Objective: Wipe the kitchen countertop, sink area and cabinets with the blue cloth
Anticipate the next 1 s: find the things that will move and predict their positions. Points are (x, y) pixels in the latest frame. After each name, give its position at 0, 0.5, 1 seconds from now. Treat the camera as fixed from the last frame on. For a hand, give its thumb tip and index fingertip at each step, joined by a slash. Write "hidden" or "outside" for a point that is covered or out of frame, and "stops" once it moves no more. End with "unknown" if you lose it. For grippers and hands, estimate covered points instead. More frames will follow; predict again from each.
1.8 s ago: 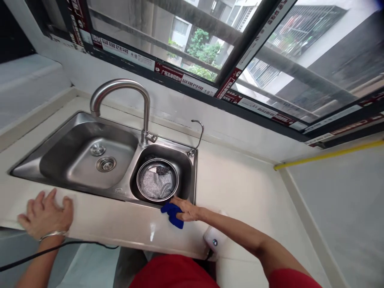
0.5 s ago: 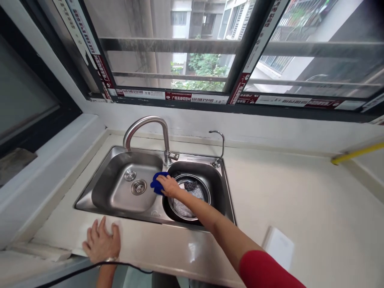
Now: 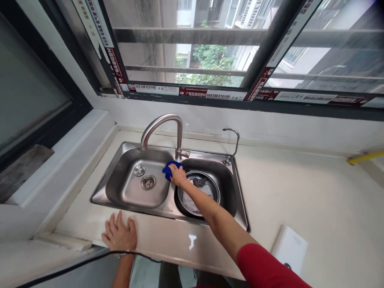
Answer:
blue cloth: (171, 170) (166, 205) (157, 213)
left hand: (128, 218)/(119, 213) (126, 222)/(119, 215) (154, 213)/(153, 197)
right hand: (171, 178)/(168, 167) (170, 214)/(162, 202) (162, 208)/(154, 198)

